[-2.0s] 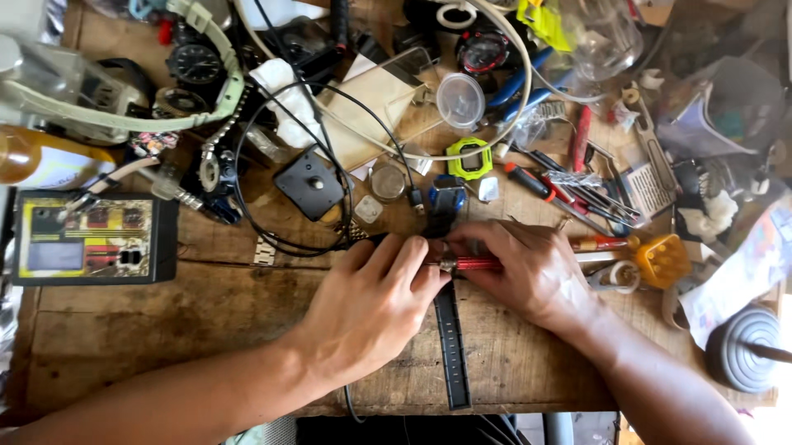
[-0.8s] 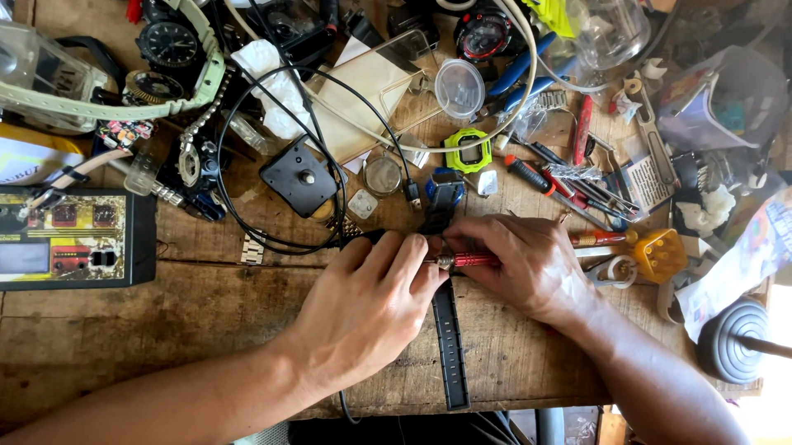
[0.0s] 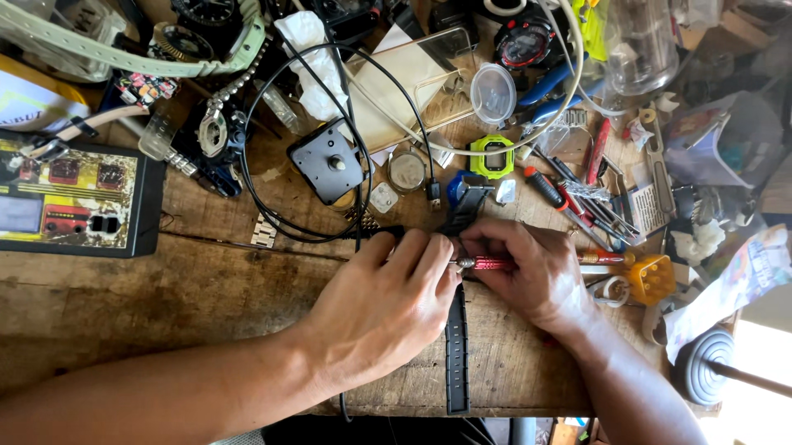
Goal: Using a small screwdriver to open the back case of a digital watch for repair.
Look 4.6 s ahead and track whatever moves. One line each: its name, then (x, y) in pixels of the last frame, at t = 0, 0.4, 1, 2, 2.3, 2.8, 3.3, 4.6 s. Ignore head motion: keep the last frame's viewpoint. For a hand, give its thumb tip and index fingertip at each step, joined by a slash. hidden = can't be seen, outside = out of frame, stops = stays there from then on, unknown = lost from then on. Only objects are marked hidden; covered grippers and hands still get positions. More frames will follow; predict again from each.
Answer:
red precision screwdriver: (497, 263) (499, 264) (497, 264) (510, 273) (510, 271) (556, 250) (551, 260) (528, 277)
left hand: (438, 291)/(445, 260) (439, 289)/(443, 262) (439, 290)/(441, 260) (433, 288)/(442, 264) (437, 284)/(443, 257) (437, 283)/(457, 242) (434, 283)/(457, 245) (432, 278)/(446, 249)
right hand: (464, 259)/(475, 232) (470, 258)/(476, 231) (470, 258)/(474, 234) (479, 263)/(473, 234) (492, 266)/(472, 241) (545, 265)/(543, 229) (554, 265)/(553, 245) (515, 289)/(519, 268)

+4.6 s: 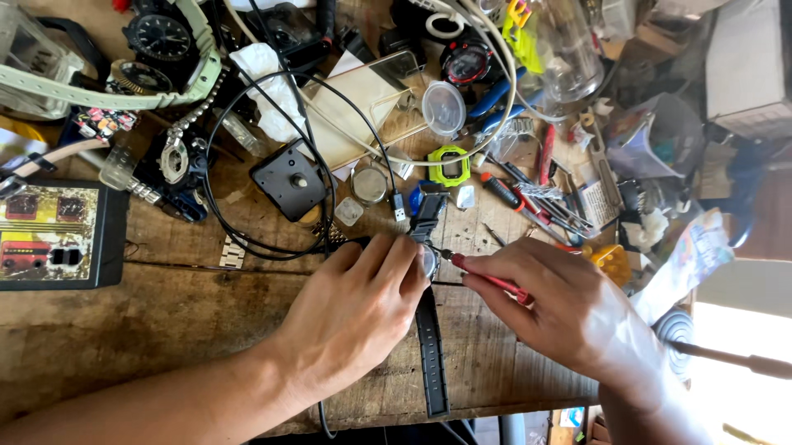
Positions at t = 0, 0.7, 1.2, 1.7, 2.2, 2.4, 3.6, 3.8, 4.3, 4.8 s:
red precision screwdriver: (483, 273) (461, 260) (469, 254) (474, 250) (470, 253) (475, 248) (479, 244) (470, 245) (477, 246) (477, 243)
right hand: (473, 286)/(473, 265) (444, 273)/(448, 257) (441, 269)/(477, 262) (445, 265)/(486, 258) (446, 264)/(456, 255) (450, 264)/(481, 253) (445, 256)/(479, 253) (450, 259)/(458, 251) (446, 256)/(477, 252) (448, 262)/(454, 230)

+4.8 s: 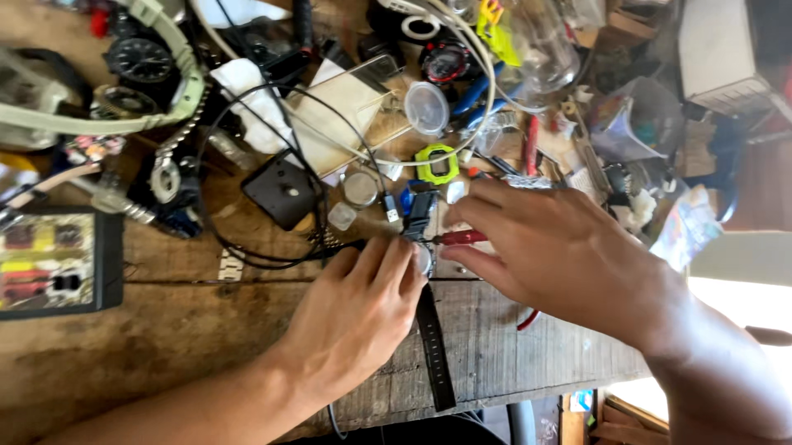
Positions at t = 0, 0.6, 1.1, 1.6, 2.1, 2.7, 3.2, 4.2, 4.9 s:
red precision screwdriver: (473, 236) (468, 234) (471, 237) (470, 238) (462, 240) (467, 238) (467, 233) (515, 213) (508, 210)
left hand: (397, 286)/(409, 258) (396, 291)/(408, 255) (394, 290)/(408, 259) (396, 290)/(406, 258) (394, 290)/(408, 258) (400, 287)/(413, 254) (396, 286)/(410, 252) (435, 291)/(420, 250) (444, 288)/(440, 261)
right hand: (446, 258)/(450, 225) (441, 249)/(473, 241) (438, 256)/(458, 240) (450, 263)/(444, 223) (445, 256)/(451, 248) (443, 263)/(454, 231) (438, 250)/(462, 235) (488, 242)/(477, 231) (479, 240)/(488, 227)

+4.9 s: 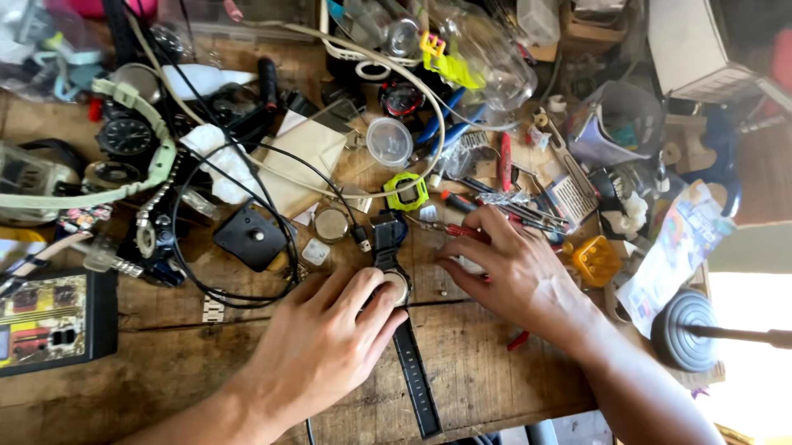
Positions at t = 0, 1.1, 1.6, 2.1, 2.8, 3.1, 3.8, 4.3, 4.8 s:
red precision screwdriver: (468, 232) (426, 270) (422, 274) (423, 273) (425, 271) (426, 273) (429, 269) (430, 272) (426, 291)
left hand: (404, 317)/(396, 291) (404, 328)/(384, 303) (406, 329)/(381, 313) (405, 328)/(382, 312) (401, 330)/(382, 309) (401, 326)/(380, 315) (402, 329)/(380, 306) (402, 326)/(379, 315) (401, 329)/(380, 308)
right hand: (443, 265)/(450, 251) (413, 311)/(403, 297) (412, 313)/(401, 303) (410, 311)/(400, 301) (409, 308)/(401, 296) (411, 309)/(402, 298) (409, 311)/(401, 297) (410, 313)/(402, 298) (419, 311)/(402, 302)

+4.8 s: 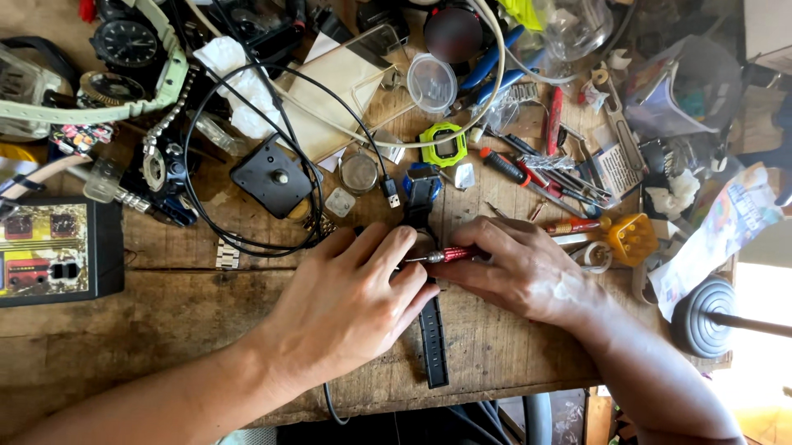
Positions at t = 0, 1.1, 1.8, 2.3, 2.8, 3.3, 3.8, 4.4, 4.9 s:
red precision screwdriver: (460, 253) (456, 243) (447, 245) (466, 223) (454, 233) (455, 232) (454, 233) (453, 237) (456, 231)
right hand: (450, 274)/(434, 262) (446, 277)/(439, 263) (443, 271)/(437, 264) (455, 267)/(452, 252) (437, 276)/(431, 259) (439, 274)/(430, 265) (437, 276)/(431, 268) (437, 275)/(432, 266) (436, 271)/(434, 256)

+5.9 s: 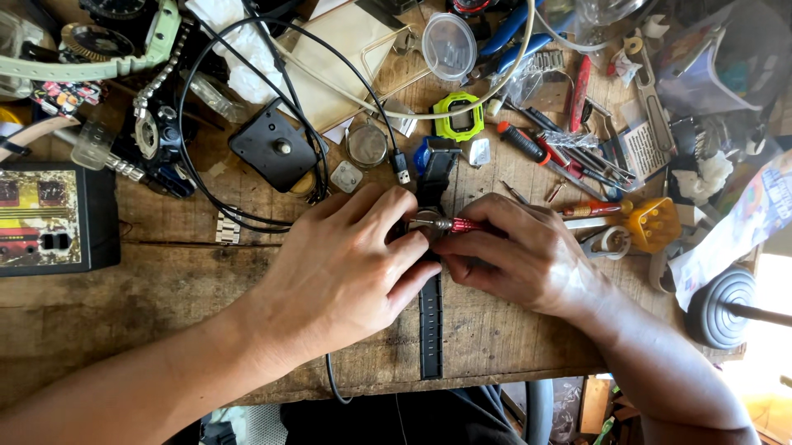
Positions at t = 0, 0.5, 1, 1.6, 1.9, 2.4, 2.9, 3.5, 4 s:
right hand: (445, 252)/(444, 245) (447, 254)/(443, 245) (450, 255)/(443, 239) (460, 259)/(440, 246) (461, 262)/(442, 246) (461, 265)/(439, 247) (462, 259)/(440, 244) (457, 256)/(440, 241) (491, 239)/(496, 227)

